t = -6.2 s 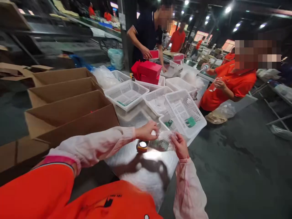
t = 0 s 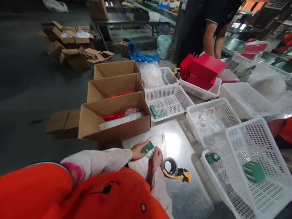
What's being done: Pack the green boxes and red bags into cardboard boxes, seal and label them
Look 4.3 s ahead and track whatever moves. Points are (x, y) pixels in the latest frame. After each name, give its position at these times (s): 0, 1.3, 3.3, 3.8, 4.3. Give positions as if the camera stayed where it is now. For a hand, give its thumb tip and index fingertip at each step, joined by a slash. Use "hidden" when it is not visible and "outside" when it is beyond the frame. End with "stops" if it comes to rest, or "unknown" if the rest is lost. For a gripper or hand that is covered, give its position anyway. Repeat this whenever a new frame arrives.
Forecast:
small green box: (146, 147) (146, 153) hidden hidden hidden
small green box: (149, 149) (152, 154) hidden hidden hidden
clear bubble wrap pouch: (154, 151) (149, 153) hidden (129, 110) hidden
left hand: (144, 157)/(152, 144) (148, 158)/(144, 156) unknown
right hand: (156, 148)/(152, 148) (141, 167)/(140, 159) (112, 128)/(109, 125) (108, 137)/(110, 133) (202, 115)/(203, 117)

